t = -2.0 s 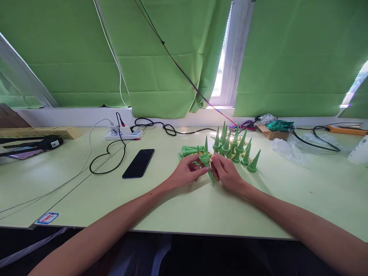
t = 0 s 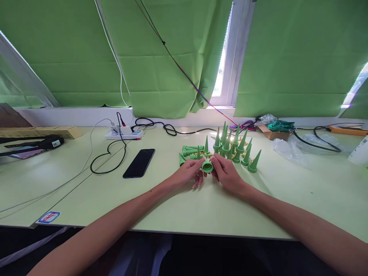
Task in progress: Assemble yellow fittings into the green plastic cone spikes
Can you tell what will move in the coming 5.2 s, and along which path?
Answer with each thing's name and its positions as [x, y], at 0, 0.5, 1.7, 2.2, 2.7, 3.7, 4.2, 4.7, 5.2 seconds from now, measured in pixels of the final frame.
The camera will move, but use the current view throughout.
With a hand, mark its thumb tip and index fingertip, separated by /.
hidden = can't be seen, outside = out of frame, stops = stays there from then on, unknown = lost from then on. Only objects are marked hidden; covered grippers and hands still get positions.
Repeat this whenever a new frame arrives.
left hand: [206, 158]/[206, 176] [208, 163]/[203, 174] [209, 172]/[210, 171] [208, 170]/[209, 165] [207, 159]/[205, 175] [211, 169]/[208, 170] [208, 169]/[206, 171] [205, 168]/[204, 164] [204, 156]/[204, 170]

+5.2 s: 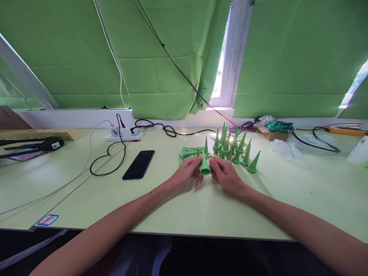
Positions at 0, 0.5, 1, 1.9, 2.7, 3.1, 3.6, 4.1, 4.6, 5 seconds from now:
left hand: [204, 157]/[204, 171] [207, 162]/[203, 173] [208, 164]/[204, 172] [208, 169]/[208, 167] [204, 158]/[202, 169] [206, 158]/[203, 174] [208, 164]/[203, 174] [211, 172]/[204, 173] [209, 166]/[203, 162] [205, 156]/[204, 171]

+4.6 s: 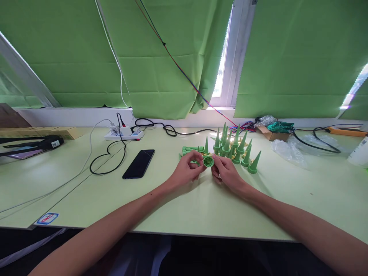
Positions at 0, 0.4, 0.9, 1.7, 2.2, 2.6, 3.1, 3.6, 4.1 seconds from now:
left hand: [209, 166]/[203, 162] [205, 156]/[204, 171] [206, 160]/[204, 173] [212, 170]/[210, 171] [209, 167]/[206, 163] [205, 158]/[204, 169] [207, 159]/[204, 172] [212, 170]/[205, 172] [211, 170]/[207, 169]

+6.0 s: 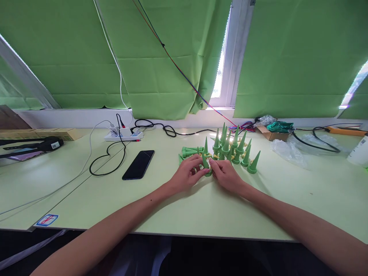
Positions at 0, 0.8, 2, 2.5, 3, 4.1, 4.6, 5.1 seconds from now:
left hand: [209, 169]/[207, 173] [203, 156]/[202, 168] [211, 171]/[202, 171] [209, 166]/[203, 162] [204, 155]/[204, 173] [209, 168]/[205, 174] [210, 170]/[207, 172] [208, 167]/[209, 165]
right hand: [208, 159]/[219, 175] [210, 157]/[213, 169] [211, 156]/[219, 175] [212, 155]/[217, 173] [210, 160]/[215, 174] [209, 161]/[217, 177] [208, 159]/[218, 178] [209, 158]/[216, 171]

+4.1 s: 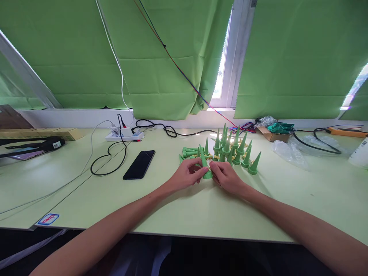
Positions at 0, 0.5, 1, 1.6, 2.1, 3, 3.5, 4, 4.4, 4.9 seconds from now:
green plastic cone spike with yellow fitting: [205, 168] [207, 166] [205, 164] [205, 162] [203, 167] [207, 166] [207, 164] [208, 161] [204, 164] [205, 167]
left hand: [210, 168]/[206, 174] [210, 171]/[207, 172] [209, 167]/[209, 165] [204, 156]/[205, 171] [207, 160]/[208, 172] [211, 170]/[203, 173] [211, 170]/[205, 172] [210, 167]/[204, 165] [205, 156]/[205, 171] [206, 162]/[205, 171]
right hand: [209, 162]/[218, 177] [209, 160]/[219, 178] [209, 158]/[217, 171] [210, 158]/[215, 169] [208, 161]/[210, 170] [212, 158]/[217, 173] [211, 157]/[217, 174] [213, 156]/[216, 169] [210, 160]/[214, 171] [210, 163]/[215, 172]

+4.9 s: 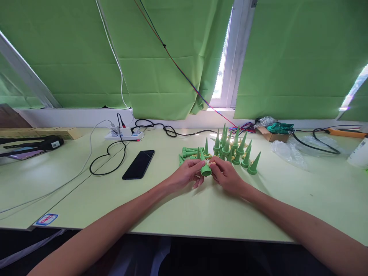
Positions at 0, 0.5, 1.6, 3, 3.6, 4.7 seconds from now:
green plastic cone spike with yellow fitting: [205, 167] [205, 165] [203, 167] [204, 168] [204, 170] [204, 175]
right hand: [210, 163]/[214, 172] [209, 163]/[219, 173] [205, 167]/[217, 175] [202, 175]/[210, 182] [201, 175]/[209, 183] [204, 167]/[213, 180]

